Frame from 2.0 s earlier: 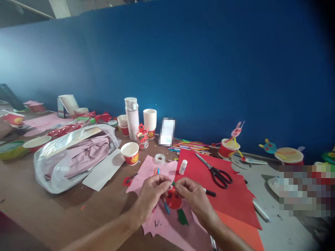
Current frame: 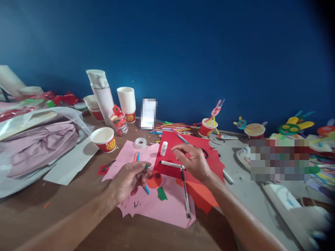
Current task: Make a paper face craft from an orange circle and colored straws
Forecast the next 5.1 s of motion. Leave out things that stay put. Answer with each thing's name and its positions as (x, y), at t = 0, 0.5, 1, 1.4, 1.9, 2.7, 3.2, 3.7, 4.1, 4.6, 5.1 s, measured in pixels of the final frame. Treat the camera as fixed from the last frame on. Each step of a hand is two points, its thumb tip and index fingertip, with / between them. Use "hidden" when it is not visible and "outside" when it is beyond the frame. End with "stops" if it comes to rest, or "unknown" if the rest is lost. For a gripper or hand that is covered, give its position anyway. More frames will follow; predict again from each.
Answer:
small green paper piece: (147, 167) (139, 160) (139, 159) (132, 154) (136, 158) hidden hidden hidden hidden hidden hidden
white glue tube: (164, 149) (164, 149) (164, 147) (155, 165) (159, 162) (157, 164) (158, 165) (157, 166) (159, 163) stops
left hand: (146, 163)/(150, 166) (139, 157)/(140, 164) (139, 157)/(141, 161) (135, 154)/(136, 155) (137, 158)/(140, 161) (142, 170)/(148, 162) (143, 175)/(151, 163) (145, 175)/(153, 165) (144, 175)/(152, 166) (144, 172)/(150, 163) (147, 172)/(153, 161)
right hand: (176, 151)/(172, 154) (180, 145)/(178, 144) (164, 150)/(162, 149) (155, 162)/(148, 152) (151, 169)/(148, 157) (151, 167)/(151, 162) (151, 167)/(149, 163) (150, 169)/(150, 163) (151, 166)/(152, 162) stops

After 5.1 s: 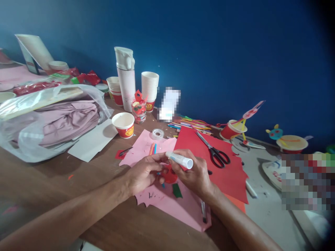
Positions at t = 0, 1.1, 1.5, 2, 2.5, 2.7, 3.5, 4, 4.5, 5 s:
white glue tube: (180, 160) (182, 161) (183, 159) (183, 155) (183, 153) (183, 154) (188, 137) (190, 141) (186, 147) (174, 147)
left hand: (169, 167)/(174, 156) (163, 165)/(169, 154) (170, 168)/(176, 157) (169, 164)/(170, 162) (168, 161)/(167, 165) (168, 161)/(166, 164) (160, 156)/(163, 156) (159, 153)/(163, 153) (156, 151)/(163, 151) (155, 148)/(167, 150)
right hand: (173, 161)/(173, 155) (174, 162)/(174, 155) (174, 161)/(174, 156) (173, 157)/(174, 154) (173, 155)/(171, 158) (173, 156)/(172, 155) (186, 147)/(186, 135) (190, 148)/(185, 148) (193, 151)/(189, 150) (184, 151)/(180, 149)

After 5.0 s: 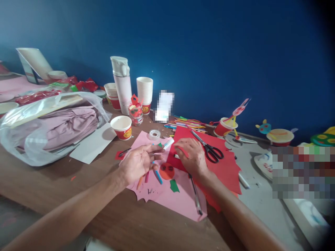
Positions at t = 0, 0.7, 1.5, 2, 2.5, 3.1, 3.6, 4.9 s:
small green paper piece: (160, 145) (166, 151) (181, 138) (182, 137) (186, 135) (186, 134) (184, 135) hidden
white glue tube: (169, 144) (169, 144) (168, 142) (164, 162) (161, 184) (171, 139) (169, 139) (174, 153)
joined bunch of blue, pink and orange straws: (148, 171) (148, 171) (148, 171) (148, 171) (148, 171) (148, 171) (148, 171) (158, 158)
left hand: (151, 146)/(162, 148) (159, 152)/(168, 156) (161, 146)/(167, 135) (160, 146)/(168, 140) (166, 189)/(165, 178) (171, 144)/(171, 143) (171, 143)/(170, 141) (160, 119)/(166, 126)
right hand: (178, 148)/(175, 147) (170, 153)/(168, 155) (186, 140)/(185, 144) (188, 139)/(186, 141) (191, 137)/(188, 138) (190, 137)/(188, 138) (188, 137)/(186, 138) (163, 163)/(159, 164)

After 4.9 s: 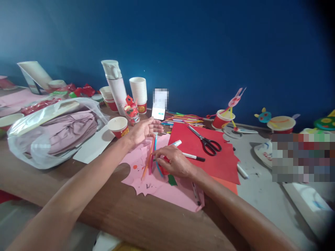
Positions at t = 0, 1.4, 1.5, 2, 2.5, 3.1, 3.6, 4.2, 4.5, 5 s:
left hand: (154, 117)/(161, 123) (147, 141)/(144, 146) (150, 146)/(144, 150) (155, 146)/(148, 151) (155, 147)/(149, 152) (156, 143)/(153, 147) (159, 147)/(157, 149) (164, 145)/(162, 140) (165, 146)/(164, 136) (162, 140)/(166, 136)
right hand: (159, 158)/(155, 160) (173, 140)/(172, 143) (174, 140)/(172, 143) (173, 139)/(172, 142) (171, 142)/(172, 130) (170, 141)/(172, 129) (170, 136)/(178, 125) (176, 136)/(181, 123) (172, 140)/(177, 125) (173, 138)/(178, 122)

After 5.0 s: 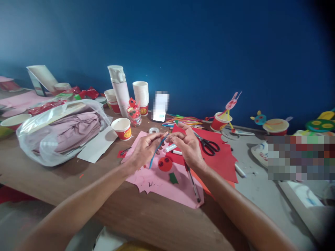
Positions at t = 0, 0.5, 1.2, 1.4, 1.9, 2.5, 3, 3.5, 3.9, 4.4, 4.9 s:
joined bunch of blue, pink and orange straws: (156, 151) (153, 156) (157, 160) (153, 161) (153, 167) (159, 169) (159, 170) (158, 165) (156, 166) (155, 165) (157, 162)
left hand: (164, 139)/(167, 135) (163, 142)/(165, 142) (166, 145)/(168, 144) (164, 144)/(166, 145) (167, 147)/(170, 150) (165, 151)/(167, 154) (165, 153)/(168, 155) (167, 151)/(170, 150) (168, 152)/(173, 148) (165, 145)/(168, 147) (163, 142)/(165, 144)
right hand: (174, 136)/(178, 123) (183, 130)/(186, 120) (169, 139)/(173, 131) (169, 140)/(174, 131) (167, 143)/(167, 136) (169, 145)/(166, 139) (169, 146)/(168, 139) (171, 143)/(171, 135) (172, 142)/(172, 134) (170, 143)/(171, 137) (174, 138)/(176, 134)

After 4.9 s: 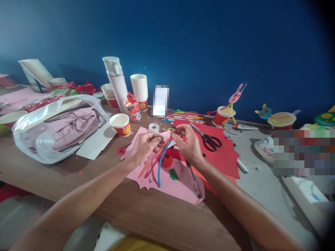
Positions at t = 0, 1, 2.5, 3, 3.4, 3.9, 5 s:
joined bunch of blue, pink and orange straws: (157, 158) (160, 160) (175, 153) (179, 161) (175, 157) (172, 153) (164, 155)
right hand: (174, 134)/(176, 130) (166, 141)/(171, 133) (167, 140)/(167, 135) (168, 139)/(168, 135) (173, 136)/(176, 131) (177, 134)/(182, 129) (177, 133)/(182, 128)

